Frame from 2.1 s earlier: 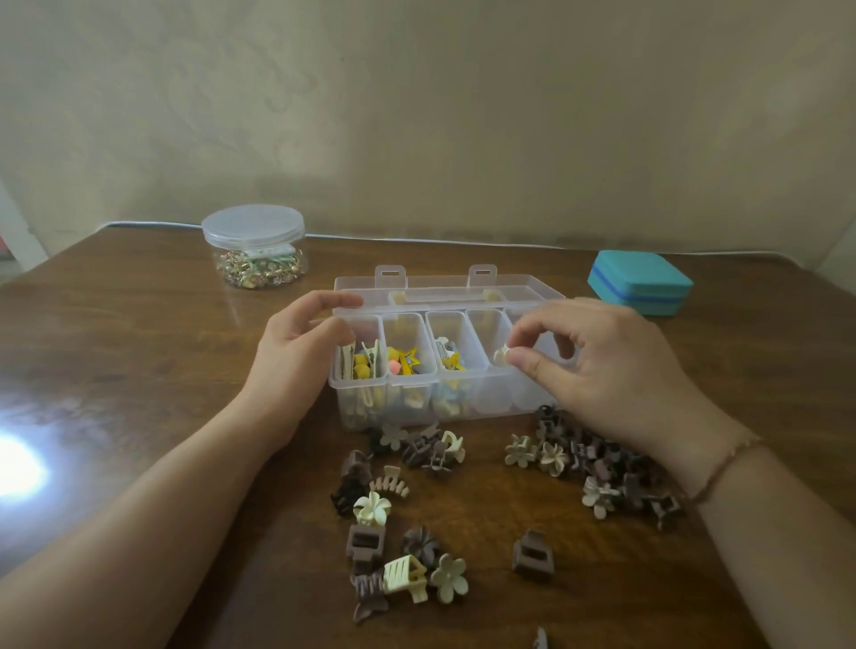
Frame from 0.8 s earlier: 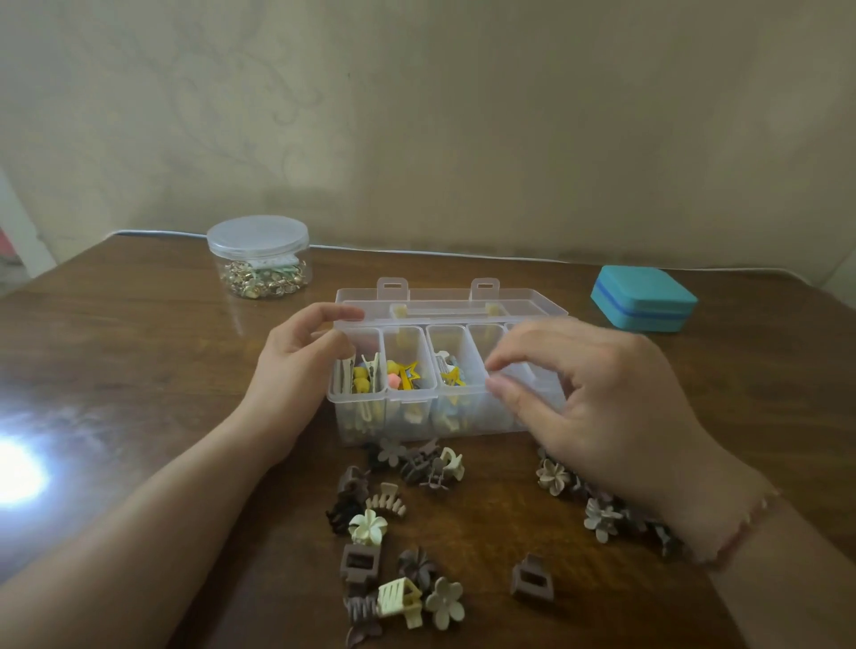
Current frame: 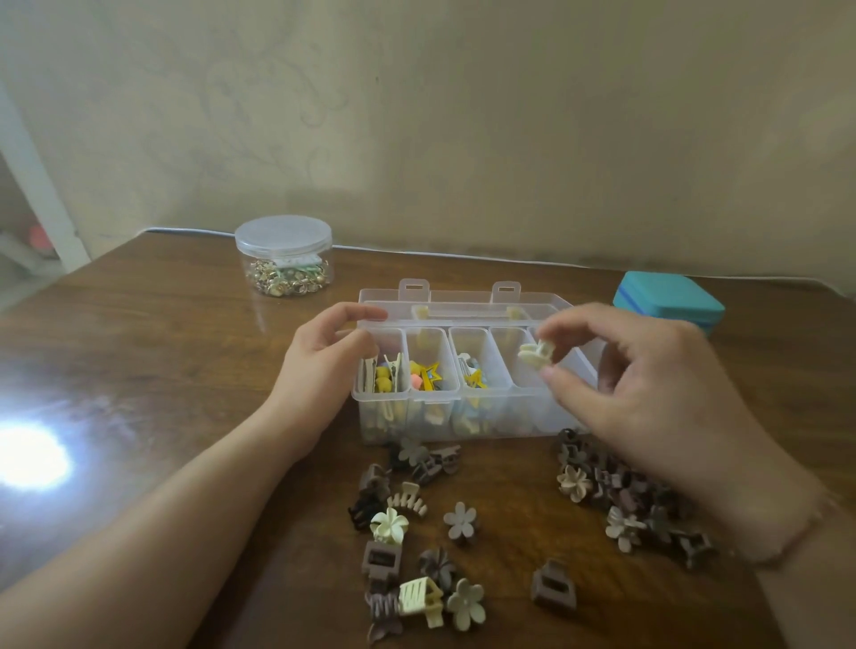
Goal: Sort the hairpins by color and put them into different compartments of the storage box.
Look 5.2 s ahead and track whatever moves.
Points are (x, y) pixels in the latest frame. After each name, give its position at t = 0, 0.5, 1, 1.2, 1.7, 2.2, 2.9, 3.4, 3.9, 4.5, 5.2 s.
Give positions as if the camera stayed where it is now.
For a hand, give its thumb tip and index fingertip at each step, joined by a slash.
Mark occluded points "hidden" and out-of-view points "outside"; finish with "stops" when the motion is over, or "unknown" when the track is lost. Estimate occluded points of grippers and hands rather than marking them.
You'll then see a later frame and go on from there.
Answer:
taupe flower hair clip: (460, 521) (462, 524) (531, 367) hidden hidden hidden hidden hidden hidden hidden hidden
dark open-frame claw clip: (425, 468) (425, 468) (425, 468) (425, 468) (425, 468) (425, 468) (465, 438) hidden hidden hidden hidden
black claw clip: (365, 508) (365, 508) (365, 508) (365, 508) (365, 508) (365, 508) (365, 508) (365, 508) (450, 428) (532, 349) hidden
right hand: (541, 372)/(528, 336) (474, 552)/(432, 519) (524, 375)/(523, 363) (517, 374)/(517, 367) (440, 477)/(428, 444) (519, 373)/(515, 358) (476, 438)/(463, 426) (429, 450)/(420, 431) (332, 577)/(361, 549) (531, 360)/(526, 358) (451, 500)/(378, 454)

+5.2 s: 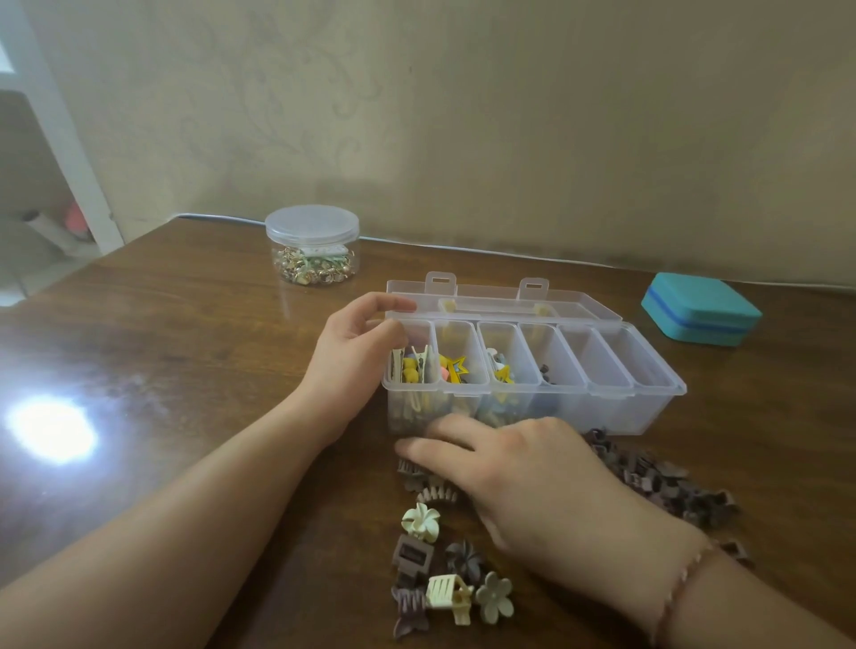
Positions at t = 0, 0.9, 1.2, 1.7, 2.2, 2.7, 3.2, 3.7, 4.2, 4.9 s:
clear compartment storage box: (524, 369) (524, 369) (524, 369) (524, 369) (524, 369) (525, 372) (523, 371) (523, 371) (502, 376) (487, 378)
gray flower hair clip: (449, 446) (449, 446) (449, 446) (552, 366) hidden hidden hidden hidden hidden hidden
brown slotted claw clip: (411, 471) (411, 471) (411, 471) (411, 471) (423, 472) (553, 363) hidden hidden hidden hidden
beige toothed claw clip: (436, 492) (436, 492) (436, 492) (436, 492) (436, 492) (436, 492) (447, 493) (548, 356) hidden hidden
left hand: (404, 334)/(421, 306) (401, 333)/(421, 304) (398, 335)/(421, 304) (398, 338)/(420, 309) (399, 309)/(390, 276) (465, 383)/(454, 309) (458, 380)/(450, 313) (455, 386)/(452, 314) (420, 376)/(428, 301) (429, 390)/(433, 310)
right hand: (475, 494)/(404, 444) (560, 356)/(542, 341) (497, 449)/(491, 416) (551, 363)/(537, 356) (412, 526)/(396, 499) (526, 381)/(522, 346) (454, 517)/(427, 490) (581, 341)/(573, 320) (553, 620)/(523, 539) (531, 415)/(540, 405)

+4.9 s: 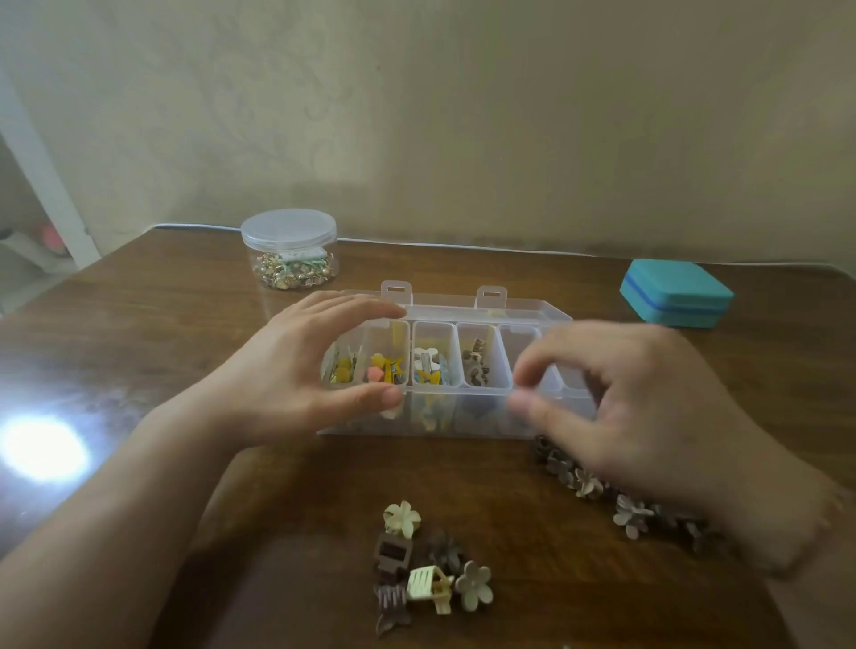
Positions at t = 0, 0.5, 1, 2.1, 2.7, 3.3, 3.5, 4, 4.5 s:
clear compartment storage box: (461, 372) (448, 376) (438, 378) stops
pale five-petal flower clip: (473, 585) (472, 571) (477, 429) hidden hidden hidden hidden hidden hidden
dark brown flower clip: (445, 551) (445, 551) (445, 551) (512, 365) hidden hidden hidden hidden hidden
brown square claw clip: (392, 553) (392, 553) (392, 553) (392, 553) (429, 543) hidden hidden hidden hidden
cream flower hair clip: (401, 518) (401, 518) (401, 518) (401, 518) (401, 518) (401, 518) (417, 513) (492, 415) (492, 415)
pale yellow slotted claw clip: (429, 586) (429, 586) (429, 586) (429, 586) (429, 586) (429, 586) (429, 586) (429, 586) (462, 425)
left hand: (403, 387)/(406, 308) (390, 392)/(396, 306) (421, 404)/(407, 302) stops
right hand: (498, 405)/(509, 395) (481, 572)/(489, 545) (475, 458)/(470, 432) (504, 382)/(495, 362) (435, 552)/(408, 523) (426, 516)/(375, 484) (427, 513)/(401, 508) (482, 404)/(473, 380) (472, 441)/(451, 408)

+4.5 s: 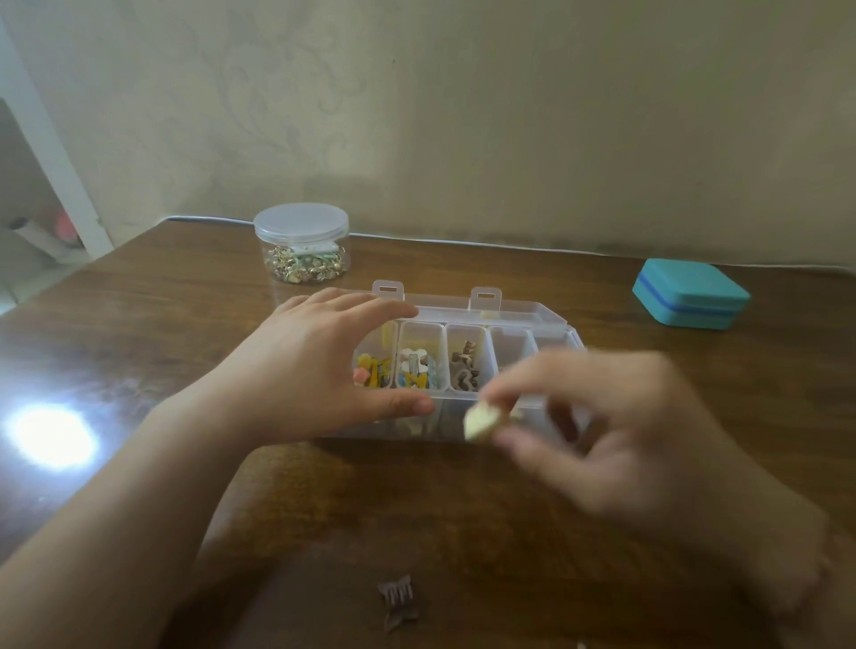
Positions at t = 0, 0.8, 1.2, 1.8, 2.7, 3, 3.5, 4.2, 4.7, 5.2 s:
cream flower hair clip: (509, 413) (509, 413) (509, 413) (509, 413) (509, 413) (509, 413) (509, 413) (502, 409) (492, 422) (492, 423)
pale yellow slotted claw clip: (483, 422) (509, 365) (509, 365) (509, 365) (509, 365) (509, 365) (509, 365) (503, 361) (499, 369) (500, 369)
small taupe hair clip: (580, 645) (580, 645) (580, 645) (508, 449) hidden hidden hidden hidden hidden hidden
small dark claw clip: (550, 459) (550, 459) (550, 459) (546, 467) (541, 479) (580, 371) hidden hidden hidden hidden
beige pointed-petal flower clip: (604, 482) (604, 482) (604, 482) (604, 482) (604, 482) (604, 482) (604, 482) (604, 482) (571, 363) hidden
left hand: (435, 403)/(419, 304) (436, 402)/(420, 308) (435, 403)/(419, 306) (437, 400)/(421, 308) (435, 401)/(421, 306) (435, 401)/(421, 308) (437, 400)/(419, 305) (428, 397)/(411, 302) (407, 412)/(411, 306) (409, 408)/(412, 308)
right hand: (492, 438)/(471, 404) (449, 489)/(432, 489) (542, 376)/(533, 364) (501, 489)/(490, 453) (501, 471)/(469, 445) (575, 381)/(575, 373) (529, 466)/(488, 438) (588, 489)/(556, 461) (571, 385)/(555, 358) (573, 451)/(565, 425)

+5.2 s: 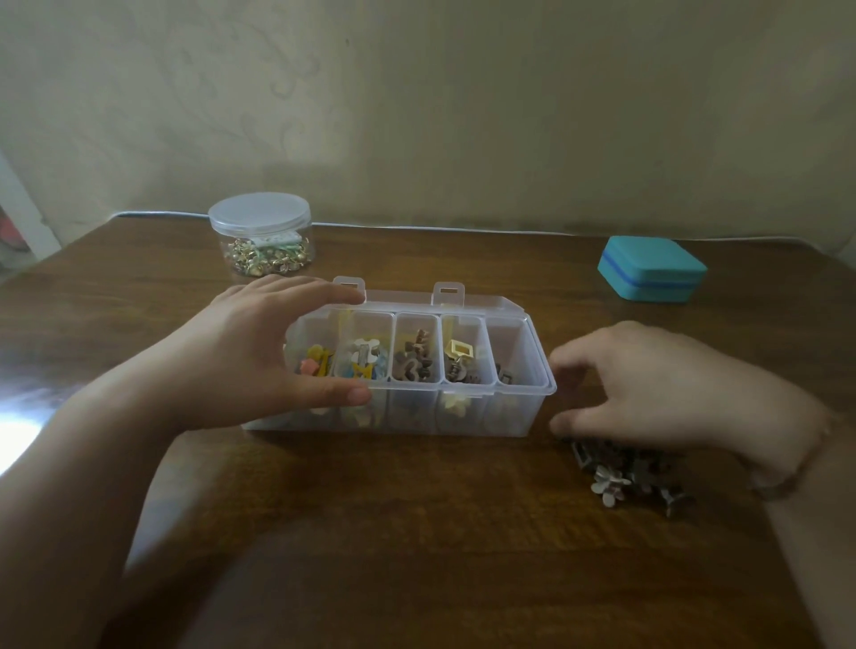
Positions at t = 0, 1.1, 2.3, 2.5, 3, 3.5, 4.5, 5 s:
dark brown claw clip: hidden (606, 427) (606, 427) (606, 427) (606, 415) (510, 370) hidden hidden
mauve flower hair clip: hidden (611, 461) (611, 461) (611, 461) (611, 461) (611, 461) (611, 461) (586, 384)
right hand: (535, 426)/(528, 402) (562, 389)/(575, 377) (579, 404)/(580, 396) (555, 310)/(559, 305) (582, 435)/(569, 407) (514, 340)/(508, 319) (572, 381)/(578, 369) (573, 398)/(562, 378)

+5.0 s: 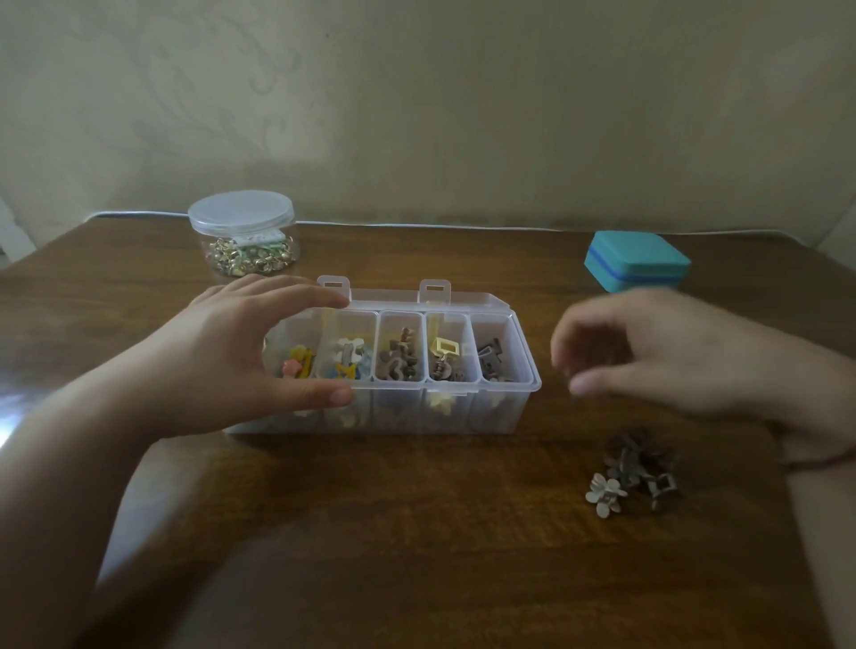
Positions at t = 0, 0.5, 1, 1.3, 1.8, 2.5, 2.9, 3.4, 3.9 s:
clear compartment storage box: (380, 367) (380, 367) (395, 369) (396, 371) (402, 369) (416, 371) stops
dark slotted claw clip: (629, 440) (629, 440) (560, 278) (528, 341) stops
brown open-frame claw clip: (663, 458) (663, 458) (663, 458) (663, 458) (644, 410) hidden hidden hidden hidden
dark gray flower clip: (623, 467) (623, 467) (623, 467) (623, 467) (623, 467) (623, 467) (614, 425) (579, 350) (542, 268)
left hand: (349, 395)/(356, 299) (350, 394)/(358, 300) (366, 396)/(371, 300) (365, 398)/(370, 301) (378, 395)/(375, 303) (392, 401)/(384, 296) (396, 400)/(385, 302) (395, 398)/(382, 301) (389, 394)/(382, 291)
right hand: (559, 394)/(548, 375) (594, 406)/(592, 386) (539, 291)/(544, 273) (573, 313)/(580, 306) (622, 402)/(594, 376) (582, 397)/(574, 379) (598, 406)/(582, 401) (549, 373)/(531, 292) (541, 282)/(536, 264)

